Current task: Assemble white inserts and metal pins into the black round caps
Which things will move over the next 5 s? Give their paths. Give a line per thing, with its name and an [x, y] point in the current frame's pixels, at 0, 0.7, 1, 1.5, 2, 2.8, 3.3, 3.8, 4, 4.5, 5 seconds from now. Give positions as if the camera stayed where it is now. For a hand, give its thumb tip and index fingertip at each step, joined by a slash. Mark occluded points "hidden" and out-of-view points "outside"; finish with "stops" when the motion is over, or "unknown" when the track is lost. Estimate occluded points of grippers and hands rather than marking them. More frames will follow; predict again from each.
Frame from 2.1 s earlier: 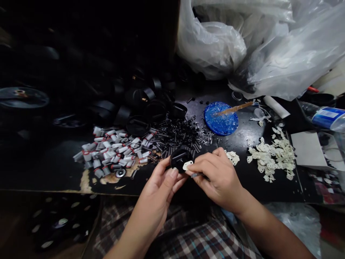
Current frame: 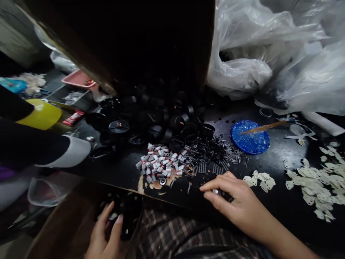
black round cap: hidden [189, 187] [176, 189] [156, 176] [175, 176] [200, 175] [208, 171] [207, 176] [207, 180] [213, 198] [200, 176]
small metal-tipped hand tool: [220, 193] [208, 178] [189, 172] [189, 160] [210, 173] [249, 137] [255, 157] [243, 172] [242, 184] [243, 190] [225, 176]
grey-white insert with red ring: hidden hidden hidden hidden hidden [244, 133] [230, 155] [219, 171] [220, 176] hidden hidden
left hand: [127, 211]/[121, 201] [189, 193]/[186, 168] [171, 187]/[173, 179] [157, 175]/[159, 166] unknown
right hand: [207, 193]/[201, 193] [193, 183]/[193, 179] [179, 177]/[178, 173] [182, 163]/[180, 163] [201, 173]/[203, 174] [246, 135]/[247, 136] [235, 152]/[236, 156] [223, 171]/[225, 172] [224, 180]/[222, 177] [222, 190]/[223, 193] [215, 174]/[217, 175]

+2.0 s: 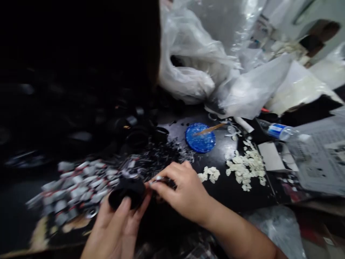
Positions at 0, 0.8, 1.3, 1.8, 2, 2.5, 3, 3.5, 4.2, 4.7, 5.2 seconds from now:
black round cap: [116, 197] [154, 186] [162, 180] [161, 185] [160, 190] [167, 208] [152, 187] [160, 196] [158, 199] [148, 198] [157, 195]
small metal-tipped hand tool: [164, 181] [202, 139] [204, 157] [195, 173] [193, 185] [196, 190] [180, 180] [185, 187] [180, 202] [179, 198] [194, 167]
grey-white insert with red ring: hidden [198, 136] [184, 158] [173, 177] [173, 183] hidden hidden hidden hidden hidden hidden
right hand: [153, 184]/[156, 184] [200, 137]/[201, 138] [188, 154]/[190, 158] [177, 176]/[178, 177] [177, 185]/[175, 183] [176, 196]/[178, 199] [170, 181]/[172, 181] [167, 190]/[167, 190] [171, 200]/[168, 198] [175, 207]/[165, 199] [190, 172]/[188, 172]

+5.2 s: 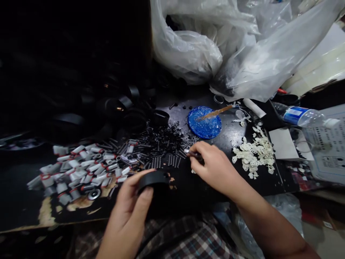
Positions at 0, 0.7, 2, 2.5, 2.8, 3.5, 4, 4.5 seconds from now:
black round cap: [153, 183] [158, 174] [169, 172] [167, 169] [151, 167] [161, 171] [162, 179] outside
small metal-tipped hand tool: [194, 155] [183, 171] [219, 154] [203, 166] [181, 177] [179, 187] [179, 198] [168, 189]
flat white plastic insert: hidden hidden hidden [190, 167] [165, 176] [165, 174] [165, 181] hidden
left hand: [150, 188]/[148, 173] [156, 174]/[157, 163] [161, 180]/[156, 167] [161, 174]/[165, 167] [144, 174]/[154, 169] [158, 184]/[156, 169] [162, 178]/[157, 176] outside
right hand: [190, 160]/[188, 160] [177, 169]/[178, 170] [210, 157]/[203, 155] [195, 167]/[193, 165] [172, 177]/[168, 176] [176, 178]/[165, 179] [171, 186]/[167, 190] [145, 201]/[139, 208]

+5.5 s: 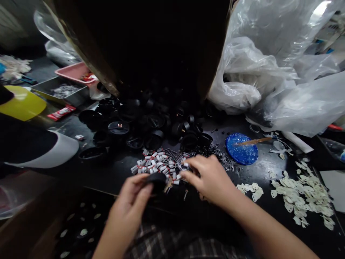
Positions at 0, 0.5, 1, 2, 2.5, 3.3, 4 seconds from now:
black round cap: [155, 183] [163, 168] [179, 174] [182, 182] [182, 176] [199, 191] [193, 180]
small metal-tipped hand tool: [191, 168] [197, 165] [206, 173] [213, 150] [194, 146] [218, 194] [219, 186]
left hand: [155, 180]/[153, 173] [166, 166]/[165, 158] [178, 173]/[180, 168] [180, 180]/[177, 171] [182, 175]/[184, 168] [197, 189]/[196, 182] [193, 180]/[196, 175]
right hand: [181, 173]/[183, 168] [187, 167]/[184, 164] [196, 172]/[190, 170] [215, 152]/[212, 154] [198, 149]/[193, 149] [214, 191]/[209, 186] [215, 186]/[217, 186]

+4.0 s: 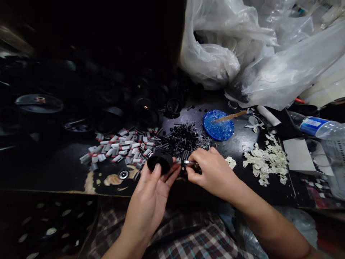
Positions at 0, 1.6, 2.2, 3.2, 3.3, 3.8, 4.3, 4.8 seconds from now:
black round cap: [160, 162] hidden [180, 159] [182, 176] [181, 185] [162, 176] [159, 162] [163, 162]
small metal-tipped hand tool: [192, 165] [220, 129] [217, 148] [215, 168] [214, 172] [197, 160] [185, 164] [187, 170]
grey-white insert with red ring: hidden [216, 125] [195, 149] [193, 174] [192, 184] hidden hidden hidden
small metal spring: hidden hidden hidden [199, 171] [198, 183] hidden hidden hidden
right hand: [188, 165]/[191, 165] [218, 127]/[219, 127] [201, 147]/[203, 149] [198, 177]/[192, 171] [198, 181]/[192, 182] [181, 164]/[180, 168] [178, 163]/[177, 162] [177, 167]/[177, 165]

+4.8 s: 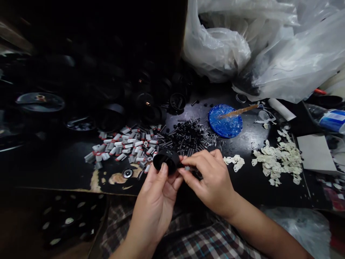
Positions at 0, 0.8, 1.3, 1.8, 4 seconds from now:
black round cap: [167, 162] [168, 166] [169, 166] [169, 167] [179, 173]
small metal-tipped hand tool: [192, 170] [214, 164] [201, 170] [203, 170] [215, 147]
left hand: [168, 162]/[167, 160] [168, 164]/[173, 160] [169, 166]/[172, 161] [169, 166]/[171, 160] [176, 172]/[175, 160]
right hand: [181, 168]/[182, 165] [197, 164]/[195, 163] [190, 169]/[187, 165] [190, 167]/[187, 163] [213, 149]/[210, 150]

